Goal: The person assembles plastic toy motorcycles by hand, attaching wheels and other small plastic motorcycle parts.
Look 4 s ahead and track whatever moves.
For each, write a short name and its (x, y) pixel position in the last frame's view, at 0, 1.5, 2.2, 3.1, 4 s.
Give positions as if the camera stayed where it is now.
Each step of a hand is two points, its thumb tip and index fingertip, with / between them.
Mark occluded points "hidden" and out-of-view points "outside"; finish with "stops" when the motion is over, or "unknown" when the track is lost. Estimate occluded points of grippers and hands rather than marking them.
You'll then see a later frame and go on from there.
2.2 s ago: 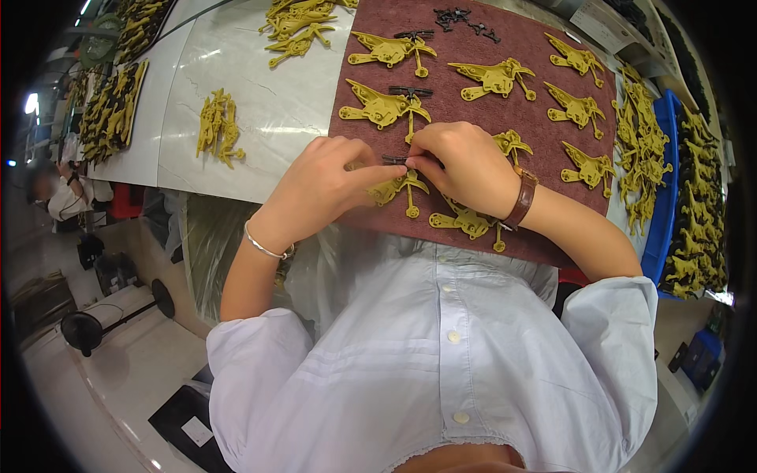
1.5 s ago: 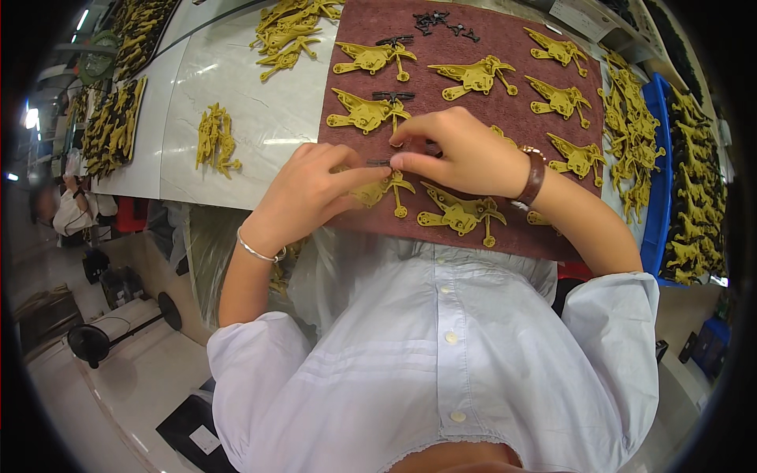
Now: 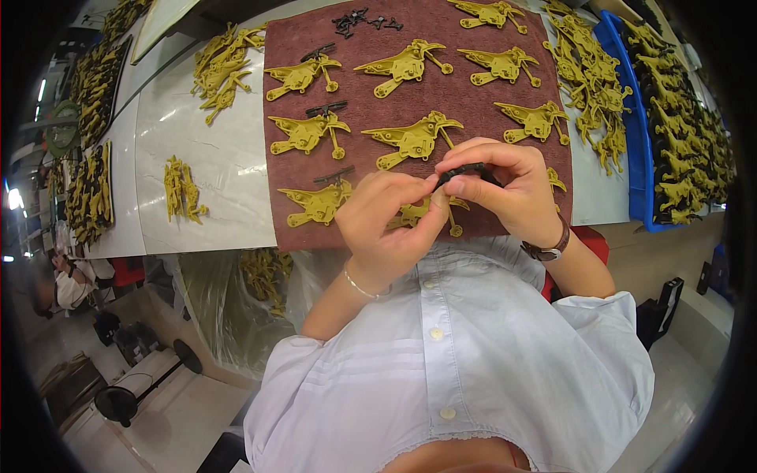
black toy handlebar: (447, 177) (431, 188) (432, 186) (442, 182) (442, 182)
left hand: (439, 199)/(431, 186) (411, 229)/(416, 198) (412, 229)/(417, 200) (392, 168)/(395, 134) (393, 166)/(394, 135)
right hand: (447, 192)/(441, 168) (448, 189)/(448, 180) (456, 176)/(452, 156) (419, 113)/(415, 95) (419, 104)/(424, 92)

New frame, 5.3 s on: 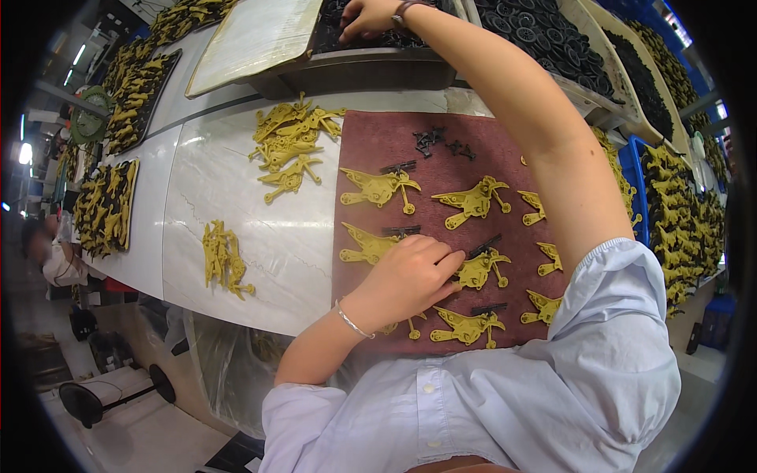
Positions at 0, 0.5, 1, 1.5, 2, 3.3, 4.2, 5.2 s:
bunch of black handlebars: (348, 24) (364, 42) (360, 99) (363, 141) (363, 141) (363, 141) (363, 141) hidden
pile of small black pegs: (441, 143) (441, 143) (441, 143) (441, 143) (465, 140) (477, 143) stops
bunch of black handlebars: hidden hidden hidden hidden hidden hidden (370, 25) (363, 133)
left hand: (451, 288)/(461, 259) (451, 287)/(460, 258) (452, 286)/(459, 259) (450, 285)/(460, 257) (451, 286)/(459, 256) (450, 279)/(460, 250) (451, 279)/(459, 252) (354, 160)/(334, 134)
right hand: (345, 39)/(350, 28) (370, 48)/(354, 47) (356, 124)/(347, 110) (390, 137)/(381, 125) (458, 155)/(448, 143) (366, 49)/(369, 7) (366, 52)/(374, 33) (373, 156)/(365, 118)

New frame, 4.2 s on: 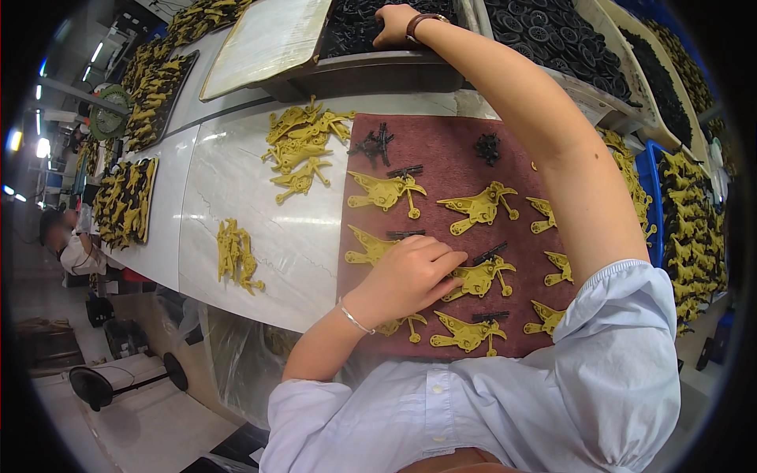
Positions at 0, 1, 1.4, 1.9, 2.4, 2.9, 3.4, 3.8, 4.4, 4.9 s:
bunch of black handlebars: (381, 26) (373, 136) (386, 131) stops
black toy handlebar: hidden hidden hidden hidden (421, 108) (481, 152) (481, 168) stops
left hand: (455, 285)/(464, 258) (363, 162)/(345, 137) (370, 159)/(356, 133) (369, 155)/(361, 135) (373, 152)/(361, 131) (472, 150)/(476, 141) (477, 170)/(482, 159) (475, 169)/(480, 163) (480, 174)/(478, 160) (480, 175)/(477, 164)
right hand: (378, 53)/(386, 34) (383, 158)/(376, 121) (403, 142)/(389, 114) (405, 126)/(399, 111) (425, 116)/(419, 106) (497, 174)/(494, 160) (499, 216)/(479, 200) stops

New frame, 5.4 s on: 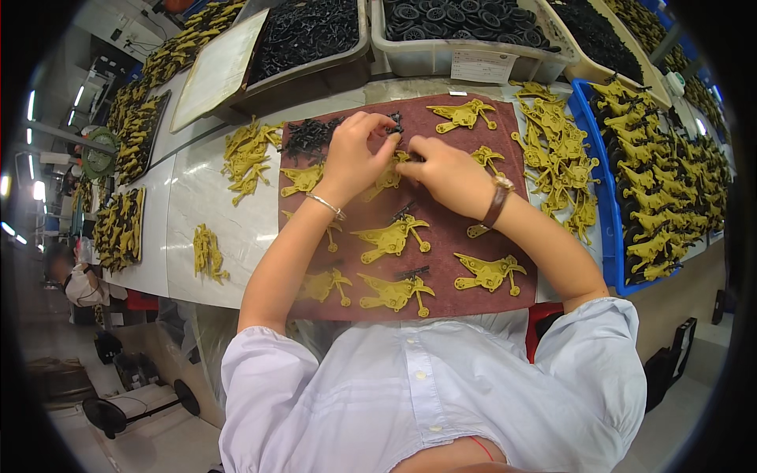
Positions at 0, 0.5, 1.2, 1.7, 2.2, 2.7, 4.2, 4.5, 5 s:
black toy handlebar: hidden hidden hidden hidden (503, 109) (484, 140) (478, 140) stops
left hand: (392, 140)/(390, 126) (461, 116)/(456, 112) (462, 98)/(458, 93) (462, 100)/(455, 96) (485, 112)/(492, 100) (475, 142)/(472, 136) (458, 184)/(471, 157) (473, 209)/(486, 177) (472, 238)/(482, 209)
right hand: (419, 175)/(403, 164) (455, 121)/(464, 92) (476, 136)/(462, 124) (480, 137)/(461, 120) (494, 118)/(500, 99) (490, 140)/(494, 119) (505, 147)/(501, 136) (507, 194)/(501, 184) (504, 202)/(501, 188)

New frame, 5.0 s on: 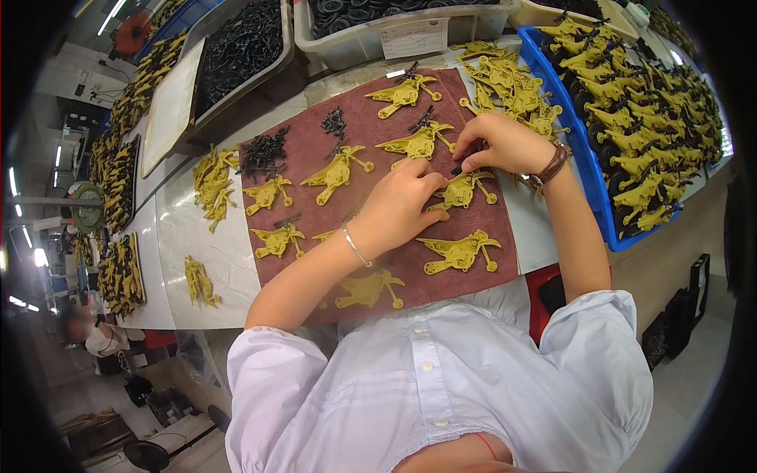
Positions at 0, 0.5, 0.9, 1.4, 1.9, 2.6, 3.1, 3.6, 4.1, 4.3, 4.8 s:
black toy handlebar: hidden hidden hidden (286, 126) (335, 119) (484, 221) (479, 224) (472, 227) stops
left hand: (439, 217)/(443, 186) (442, 217)/(442, 186) (447, 215)/(445, 184) (284, 130)/(277, 125) (337, 133)/(334, 123) (476, 233)/(479, 223) (454, 255)/(477, 229) (292, 208)/(296, 189) (273, 209)/(275, 195) (268, 210)/(269, 195) (239, 197)/(236, 186)
right hand: (466, 173)/(461, 160) (471, 171)/(474, 152) (472, 169)/(474, 153) (487, 167)/(490, 159) (506, 225)/(506, 216) (482, 282)/(473, 265) (482, 291)/(471, 267) (340, 28)/(337, 3) (336, 41)/(338, 16) (342, 45)/(342, 17) (354, 28)/(346, 13)

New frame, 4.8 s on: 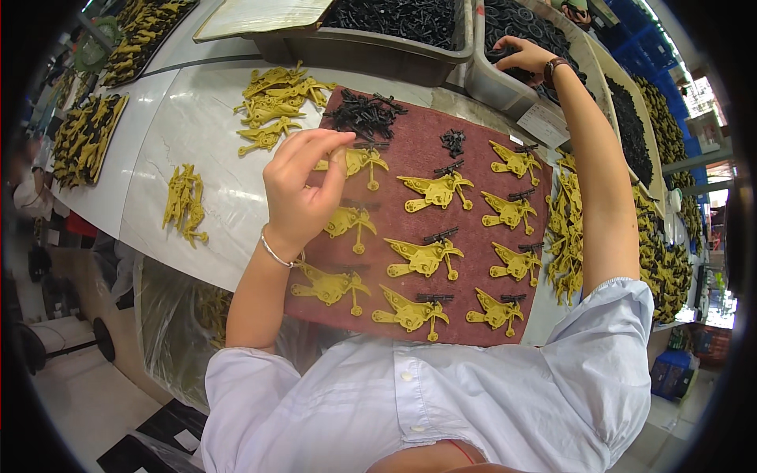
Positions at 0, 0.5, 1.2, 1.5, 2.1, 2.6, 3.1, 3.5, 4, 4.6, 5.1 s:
handful of black toy wheels: (516, 69) (495, 57) (533, 53) (423, 109) (437, 133) (423, 207) (423, 183) (422, 190) (416, 204) (433, 196) (445, 188)
black spoked toy wheel: hidden hidden hidden hidden (368, 154) (369, 225) (304, 164) (312, 155) (314, 156) (313, 165) (313, 165)
black spoked toy wheel: hidden hidden hidden hidden hidden hidden (270, 164) (281, 146) (283, 147) (321, 198) (300, 217)
left hand: (337, 150)/(346, 137) (345, 161)/(356, 147) (357, 156)/(363, 139) (341, 87)/(401, 87) (341, 136)/(375, 120) (374, 204)/(376, 199) (299, 160)/(291, 166) (309, 153)/(298, 160) (311, 155)/(295, 151) (317, 204)/(308, 204) (295, 218)/(287, 211)
right hand: (495, 69)/(492, 49) (483, 68)/(481, 51) (531, 35)/(530, 29) (393, 127)/(402, 84) (404, 109)/(423, 81) (393, 246)/(399, 173) (390, 188)/(392, 163) (393, 191)/(387, 170) (386, 206)/(380, 178) (405, 198)/(419, 187) (433, 191)/(428, 179)

